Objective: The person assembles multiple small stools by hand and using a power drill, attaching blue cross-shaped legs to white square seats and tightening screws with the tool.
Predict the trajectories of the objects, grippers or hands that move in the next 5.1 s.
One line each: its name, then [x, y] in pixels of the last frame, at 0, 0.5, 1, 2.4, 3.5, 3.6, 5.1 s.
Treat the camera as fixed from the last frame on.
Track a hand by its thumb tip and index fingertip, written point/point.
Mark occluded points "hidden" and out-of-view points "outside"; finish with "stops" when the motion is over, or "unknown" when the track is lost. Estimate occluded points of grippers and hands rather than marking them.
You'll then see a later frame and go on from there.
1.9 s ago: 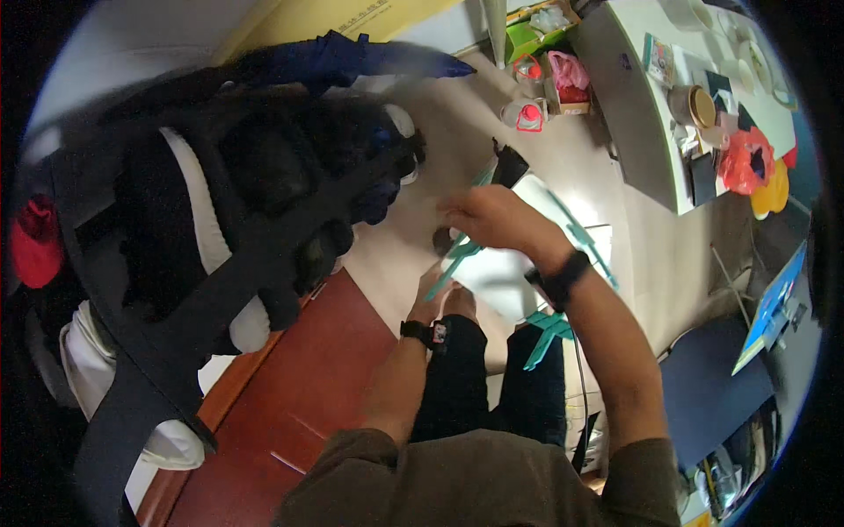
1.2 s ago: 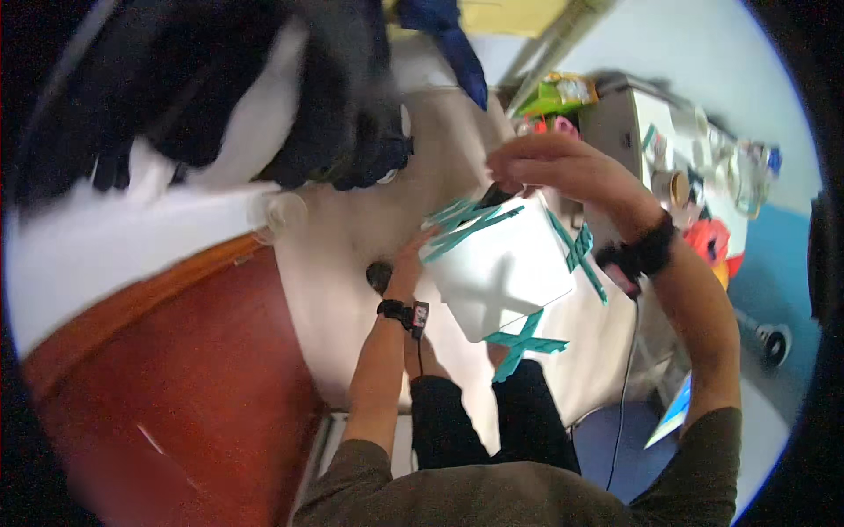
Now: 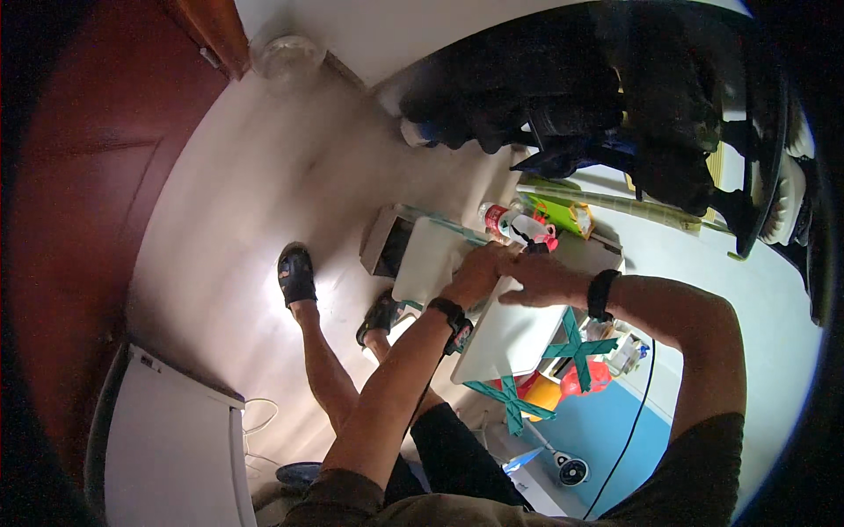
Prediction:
white square shelf panel: [512, 332] [509, 346] [508, 334] [534, 339] [627, 451] [640, 459] outside
teal cross-shaped bracket: [510, 401] [506, 409] [516, 399] [551, 439] [580, 520] [597, 524] outside
teal cross-shaped bracket: hidden hidden hidden [598, 309] [593, 436] [597, 441] hidden
teal cross-shaped bracket: [578, 348] [575, 360] [580, 345] [601, 362] [605, 465] [616, 470] outside
left hand: [514, 268]/[518, 257] [505, 269]/[516, 248] [454, 365]/[466, 351] [469, 354]/[477, 348] [564, 448]/[575, 430] [569, 450]/[582, 435] [530, 505]/[532, 501]
right hand: [500, 292]/[489, 263] [528, 314]/[523, 301] [530, 302]/[495, 285] [479, 433]/[478, 426] [469, 503]/[467, 493] [482, 511]/[483, 500] [502, 516]/[502, 510]

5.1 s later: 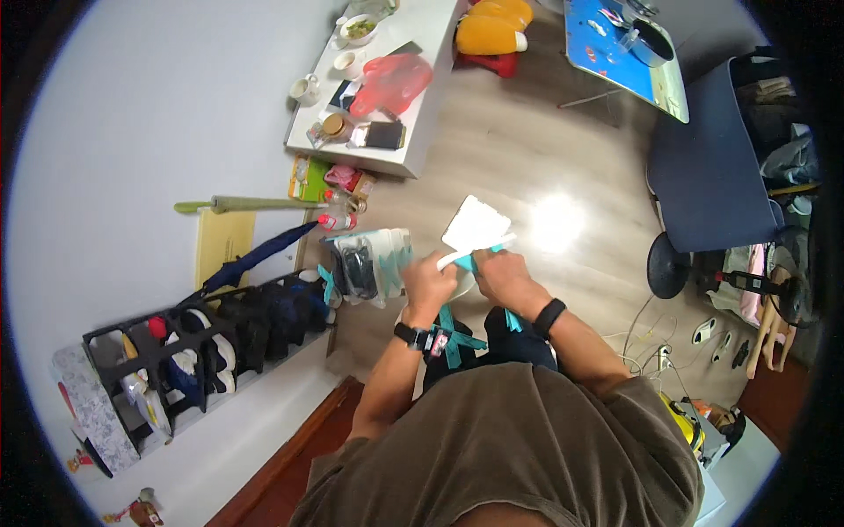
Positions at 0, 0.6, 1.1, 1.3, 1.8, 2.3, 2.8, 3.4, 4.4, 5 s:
white square shelf panel: [472, 256] [457, 246] [451, 325] [462, 329] [446, 356] [455, 359] [449, 358] [430, 353] [449, 307] [402, 305]
teal cross-shaped bracket: [498, 292] [511, 268] [517, 305] [522, 308] [526, 341] [534, 350] [533, 349] [510, 352] [539, 352] [542, 291]
teal cross-shaped bracket: hidden [493, 197] [466, 214] [480, 219] [493, 263] [502, 261] [498, 262] [485, 263] [502, 258] [449, 241]
left hand: [448, 260]/[443, 259] [457, 320]/[452, 296] [471, 266]/[445, 266] [470, 269]/[445, 265] [471, 273]/[448, 277] [482, 291]/[460, 288] [480, 284]/[457, 286] [459, 274]/[459, 275] [466, 366]/[445, 358] [406, 328]/[392, 327]
right hand: [484, 271]/[487, 259] [473, 244]/[488, 239] [482, 304]/[496, 285] [492, 307]/[500, 289] [474, 331]/[484, 301] [494, 346]/[487, 296] [490, 344]/[488, 299] [482, 382]/[476, 367] [516, 384]/[514, 370] [532, 319]/[526, 306]

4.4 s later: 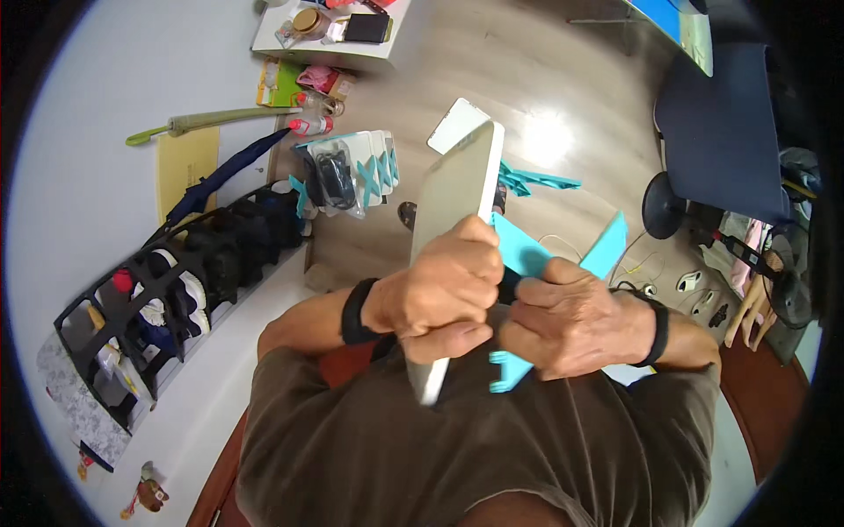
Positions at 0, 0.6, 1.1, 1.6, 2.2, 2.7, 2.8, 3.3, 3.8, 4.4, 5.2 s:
white square shelf panel: [455, 237] [390, 233] [377, 196] [399, 200] [446, 243] [471, 257] [471, 252] [417, 260] [416, 267] [445, 268] [433, 270]
teal cross-shaped bracket: [557, 296] [553, 215] [511, 166] [485, 144] stops
teal cross-shaped bracket: [534, 178] [458, 146] [400, 132] [422, 160] [477, 188] [518, 198] [515, 194] [466, 201] [461, 219] [474, 221] [493, 225]
teal cross-shaped bracket: hidden [458, 263] [447, 202] [454, 203] [489, 266] [503, 276] [498, 270] [443, 269] [441, 276] [472, 274] hidden
left hand: [479, 324]/[450, 310] [396, 269]/[376, 263] [344, 190]/[344, 210] [369, 199]/[378, 220] [459, 232]/[453, 239] [470, 175]/[480, 178] [468, 173]/[481, 177] [415, 187]/[428, 203] [414, 207]/[417, 220] [445, 207]/[457, 213] [459, 187]/[458, 192]
right hand: [534, 343]/[536, 327] [543, 249]/[539, 235] [497, 168]/[494, 161] [471, 167]/[467, 150] [449, 198]/[455, 191] [482, 200]/[484, 191] [480, 196]/[478, 187] [437, 208]/[440, 204] [431, 224]/[437, 223] [454, 213]/[448, 204] [448, 187]/[456, 210]

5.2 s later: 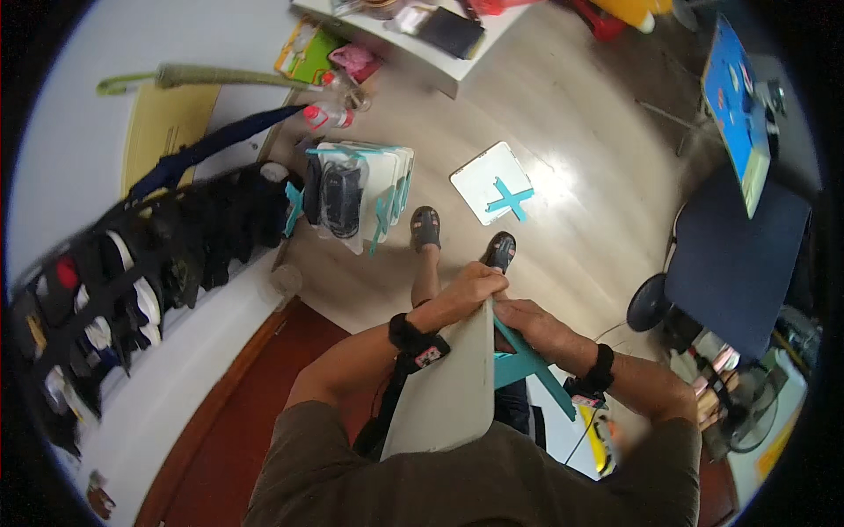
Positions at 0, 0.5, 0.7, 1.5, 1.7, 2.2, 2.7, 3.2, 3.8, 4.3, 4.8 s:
white square shelf panel: [448, 389] [460, 405] [462, 410] [435, 416] [427, 415] [449, 381] [450, 353] [476, 357] [495, 358] [458, 322] [437, 281]
teal cross-shaped bracket: [530, 360] [526, 396] [528, 402] [508, 405] [496, 411] [508, 389] [501, 341] [510, 343] [516, 358] [540, 392] [568, 340]
teal cross-shaped bracket: hidden hidden hidden hidden hidden [485, 387] [492, 375] [507, 385] [514, 392] [509, 346] [495, 269]
left hand: [502, 292]/[497, 297] [507, 301]/[489, 307] [510, 304]/[492, 309] [479, 315]/[465, 321] [480, 317]/[466, 326] [493, 329]/[498, 311] [474, 321]/[483, 303] [488, 315]/[485, 307] [506, 322]/[504, 317] [440, 277]/[438, 274] [403, 258]/[399, 254]
right hand: [499, 306]/[497, 333] [525, 327]/[511, 356] [529, 333]/[515, 359] [502, 343]/[494, 359] [491, 349]/[484, 367] [508, 333]/[492, 353] [509, 311]/[509, 307] [511, 336]/[512, 324] [524, 344]/[523, 338] [524, 368]/[526, 363] [566, 334]/[576, 332]

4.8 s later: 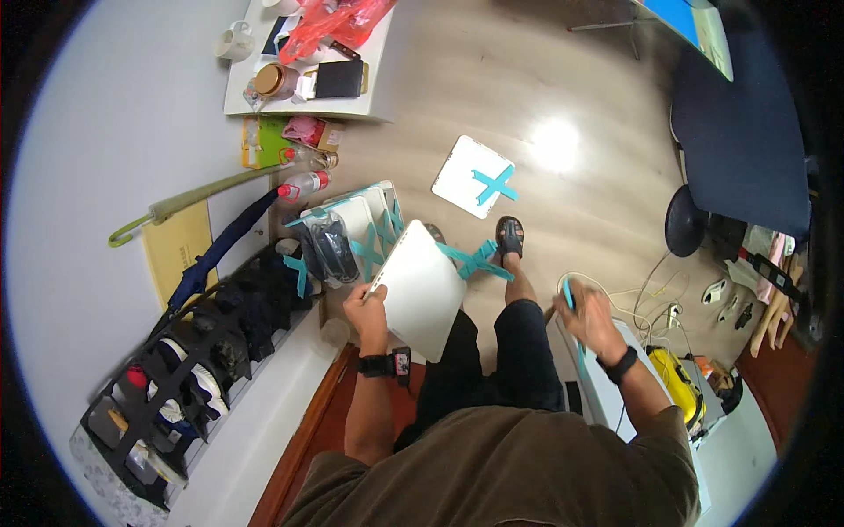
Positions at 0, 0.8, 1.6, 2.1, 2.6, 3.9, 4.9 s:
white square shelf panel: [419, 292] [430, 287] [457, 343] [444, 344] [454, 343] [459, 268] [522, 134]
teal cross-shaped bracket: [571, 303] [507, 188] stops
teal cross-shaped bracket: [475, 261] [495, 264] [515, 332] [515, 325] [533, 337] [495, 174] [495, 174]
left hand: [381, 284]/[378, 282] [385, 304]/[381, 302] [461, 291]/[457, 288] [449, 292]/[446, 287] [467, 294]/[463, 289] [416, 268]/[419, 278] [389, 318]/[392, 315]
right hand: [557, 300]/[569, 293] [471, 249]/[471, 244] [488, 303]/[491, 302] [510, 319]/[515, 317] [515, 334]/[508, 312] [502, 227]/[504, 209] [529, 209]/[530, 205]

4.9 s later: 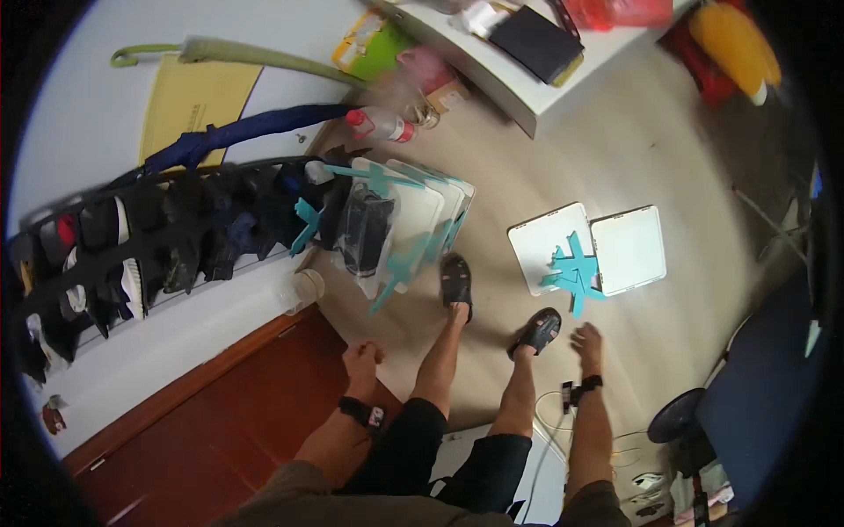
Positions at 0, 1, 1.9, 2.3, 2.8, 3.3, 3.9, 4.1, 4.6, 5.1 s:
white and teal tiered rack: [396, 227] [396, 224] [404, 215] [402, 216] [398, 215] [395, 206] stops
left hand: [373, 341]/[378, 340] [418, 260]/[419, 258] [432, 252]/[418, 253] [433, 254]/[419, 254] [422, 254]/[410, 252] [418, 239]/[424, 235] [432, 228]/[429, 227] [428, 229]/[426, 230] [429, 227]/[427, 227] [420, 239]/[426, 241]
right hand: [583, 325]/[585, 319] [420, 257]/[416, 275] [421, 260]/[414, 268] [422, 253]/[416, 264] [408, 257]/[404, 265] [424, 253]/[426, 263] [413, 251]/[412, 257] [416, 251]/[410, 259] [402, 256]/[405, 266] [390, 269]/[381, 276]

